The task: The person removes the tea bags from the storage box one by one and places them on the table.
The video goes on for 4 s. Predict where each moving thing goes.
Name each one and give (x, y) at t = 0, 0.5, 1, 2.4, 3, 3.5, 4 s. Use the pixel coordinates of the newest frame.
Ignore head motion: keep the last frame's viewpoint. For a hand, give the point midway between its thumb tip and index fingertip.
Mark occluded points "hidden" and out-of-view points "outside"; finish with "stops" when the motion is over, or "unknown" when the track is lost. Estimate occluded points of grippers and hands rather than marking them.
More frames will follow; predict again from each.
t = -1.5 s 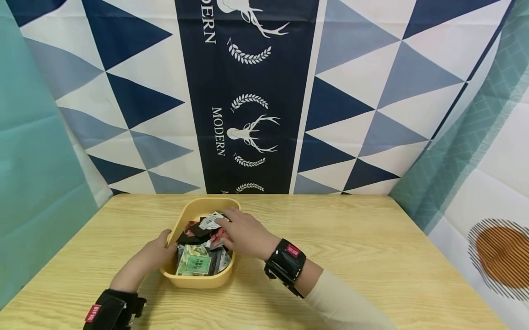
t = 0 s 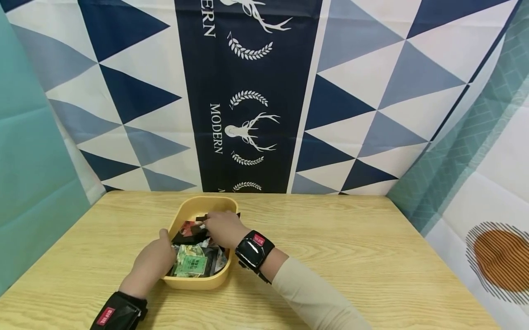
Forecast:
black tea bag with white print: (202, 219) (209, 211) (242, 188) (244, 212) (244, 212) (245, 211) (254, 211)
right hand: (217, 233) (226, 212) (257, 194) (260, 215) (260, 215) (257, 204) (224, 225)

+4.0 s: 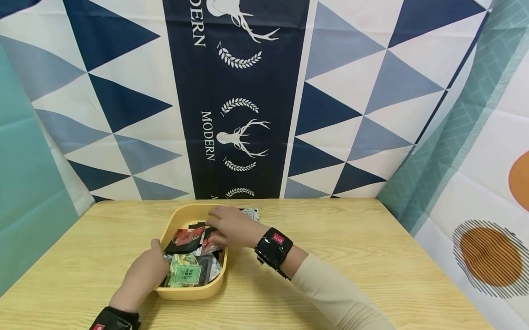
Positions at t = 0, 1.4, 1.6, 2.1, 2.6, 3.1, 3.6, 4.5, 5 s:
black tea bag with pinkish-red print: (210, 242) (203, 248) (203, 246) (221, 227) (257, 213) (267, 214) (268, 216) (265, 217) (272, 217)
right hand: (216, 231) (222, 248) (221, 245) (232, 227) (265, 213) (281, 216) (280, 224) (274, 221) (250, 216)

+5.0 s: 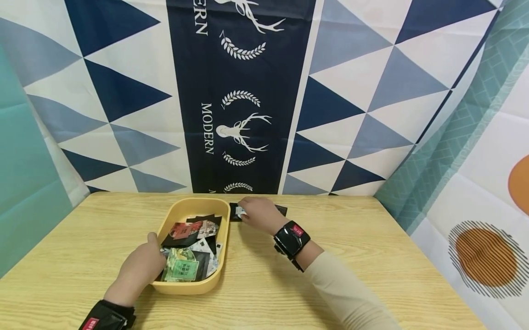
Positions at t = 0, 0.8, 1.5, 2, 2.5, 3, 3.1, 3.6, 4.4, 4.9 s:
black tea bag with red print: (183, 233) (183, 233) (181, 234) (188, 238) (192, 230) (211, 214) (221, 211) (273, 207) (296, 211) (297, 216)
right hand: (249, 212) (195, 238) (196, 239) (201, 236) (208, 232) (229, 215) (239, 211) (286, 207) (309, 215) (305, 220)

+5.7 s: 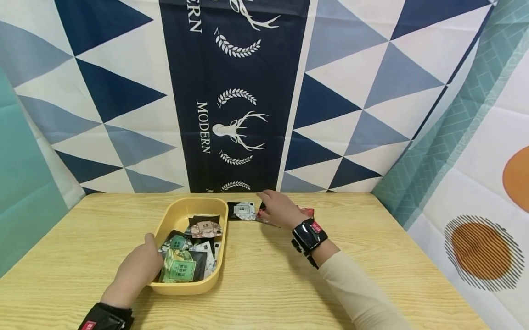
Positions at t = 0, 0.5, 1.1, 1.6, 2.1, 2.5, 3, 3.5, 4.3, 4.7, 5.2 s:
black tea bag with beige print: (204, 226) (204, 226) (194, 228) (194, 227) (193, 225) (194, 222) (203, 216) (254, 203) (306, 207) (320, 209) (323, 215)
right hand: (267, 203) (219, 217) (206, 230) (203, 231) (205, 230) (201, 231) (220, 220) (267, 207) (319, 210) (334, 214) (335, 219)

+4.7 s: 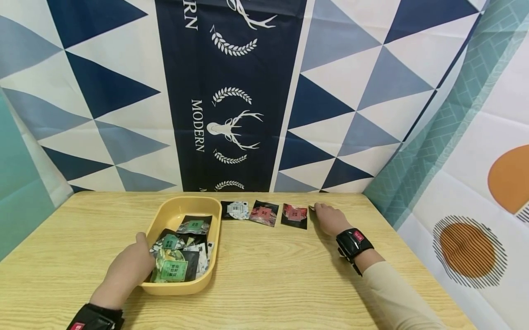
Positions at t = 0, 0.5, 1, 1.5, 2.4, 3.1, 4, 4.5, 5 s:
black tea bag with beige print: (313, 209) (316, 215) (318, 217) stops
right hand: (327, 213) (328, 219) (327, 221) (317, 215) (243, 221) (202, 228) (197, 233) (195, 230) (197, 225)

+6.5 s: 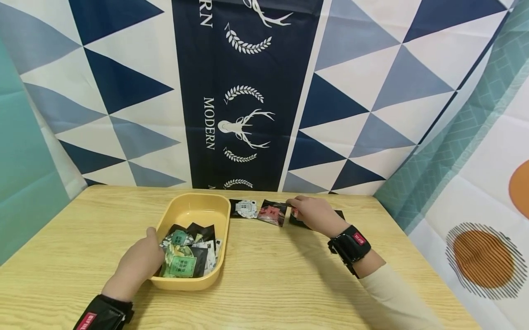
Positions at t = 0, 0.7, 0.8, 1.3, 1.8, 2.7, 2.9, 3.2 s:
black tea bag with green print: (287, 204) (338, 204) (344, 206) (357, 215) (358, 220) (359, 222) (358, 222) hidden
right hand: (299, 209) (350, 209) (356, 210) (369, 216) (370, 224) (371, 227) (365, 223) (349, 219)

